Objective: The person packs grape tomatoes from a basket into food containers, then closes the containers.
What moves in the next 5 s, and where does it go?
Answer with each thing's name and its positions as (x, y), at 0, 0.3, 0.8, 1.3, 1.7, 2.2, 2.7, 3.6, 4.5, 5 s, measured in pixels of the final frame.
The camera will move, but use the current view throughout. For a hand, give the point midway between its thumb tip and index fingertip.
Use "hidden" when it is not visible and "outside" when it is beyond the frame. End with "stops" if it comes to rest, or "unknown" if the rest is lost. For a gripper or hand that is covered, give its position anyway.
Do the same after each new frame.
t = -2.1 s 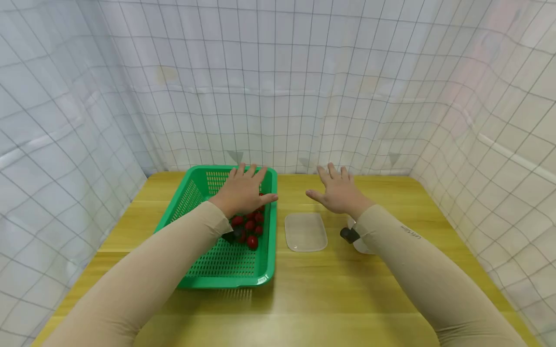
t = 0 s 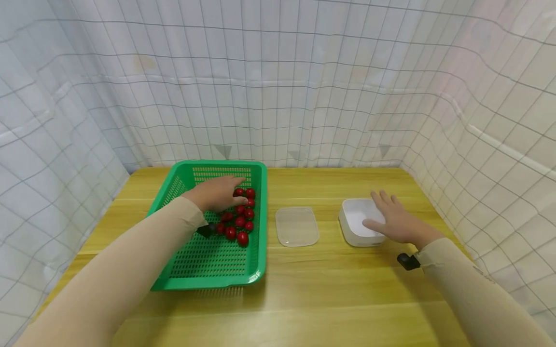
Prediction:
red grape tomato: (251, 193) (251, 193) (251, 193) (251, 195) (250, 196) (250, 186) (248, 166) (324, 173) (356, 212) (356, 212)
left hand: (238, 190) (240, 191) (244, 192) (243, 194) (243, 196) (243, 188) (240, 170) (315, 176) (351, 196) (309, 164)

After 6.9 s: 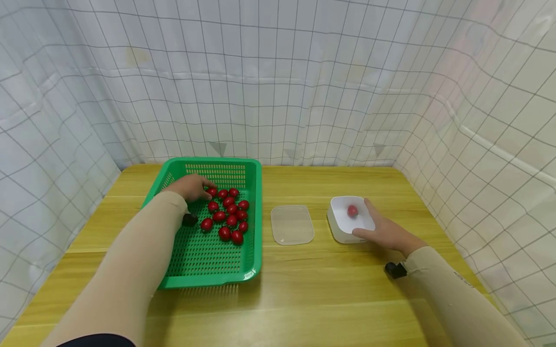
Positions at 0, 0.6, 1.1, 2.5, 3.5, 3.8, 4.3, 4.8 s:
red grape tomato: (213, 192) (213, 192) (213, 193) (213, 194) (223, 169) (260, 162) (320, 183) (356, 204)
left hand: (205, 193) (207, 194) (207, 195) (207, 195) (218, 174) (255, 166) (315, 189) (348, 210)

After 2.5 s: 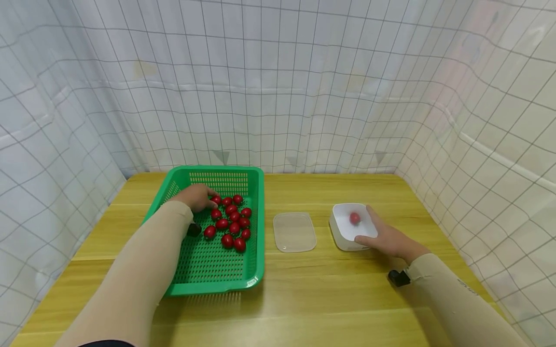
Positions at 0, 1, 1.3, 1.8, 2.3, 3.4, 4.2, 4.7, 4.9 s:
red grape tomato: (216, 200) (226, 176) (262, 169) (321, 190) (358, 210) (359, 235) hidden hidden hidden
left hand: (210, 202) (221, 181) (258, 173) (317, 195) (350, 216) (347, 194) (235, 186) (232, 199) (232, 200)

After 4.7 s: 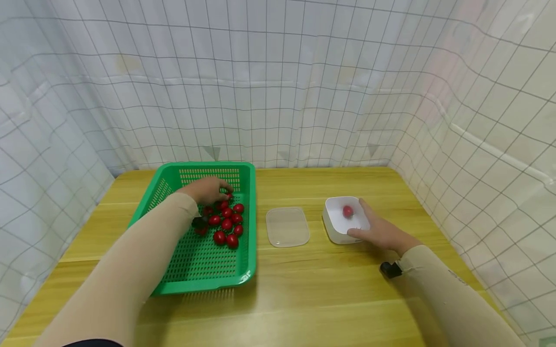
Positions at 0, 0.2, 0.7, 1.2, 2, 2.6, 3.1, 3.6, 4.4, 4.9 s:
red grape tomato: (229, 197) (229, 197) (230, 197) (230, 197) (230, 168) (280, 164) (329, 180) (351, 199) (350, 207) (335, 223)
left hand: (223, 196) (223, 197) (224, 198) (224, 198) (225, 172) (274, 169) (322, 184) (343, 202) (348, 202) (343, 193)

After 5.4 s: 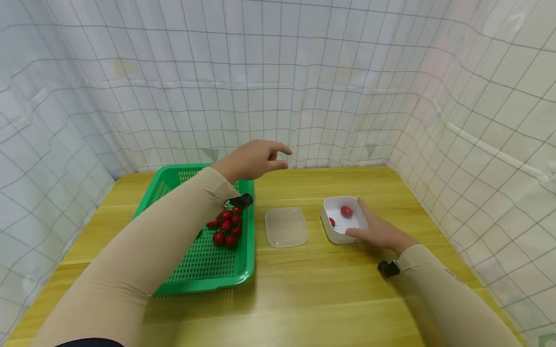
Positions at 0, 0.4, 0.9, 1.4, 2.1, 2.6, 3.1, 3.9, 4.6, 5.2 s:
red grape tomato: (218, 199) (218, 199) (218, 199) (220, 199) (224, 202) (224, 203) (224, 203) (225, 203) (229, 179) (263, 165)
left hand: (282, 161) (226, 171) (210, 198) (212, 201) (217, 202) (217, 204) (216, 205) (216, 204) (219, 181) (254, 169)

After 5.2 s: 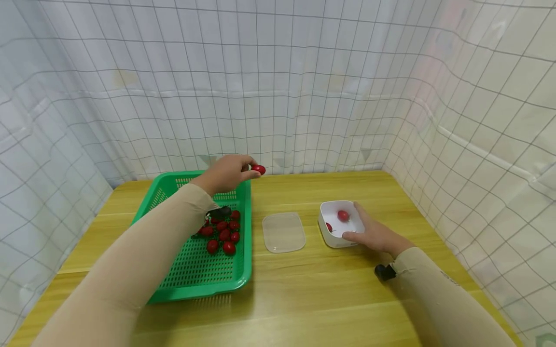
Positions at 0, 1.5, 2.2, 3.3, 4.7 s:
red grape tomato: (259, 170) (336, 197) (342, 199) (331, 221) (331, 221)
left hand: (251, 174) (326, 201) (332, 203) (335, 196) (217, 195)

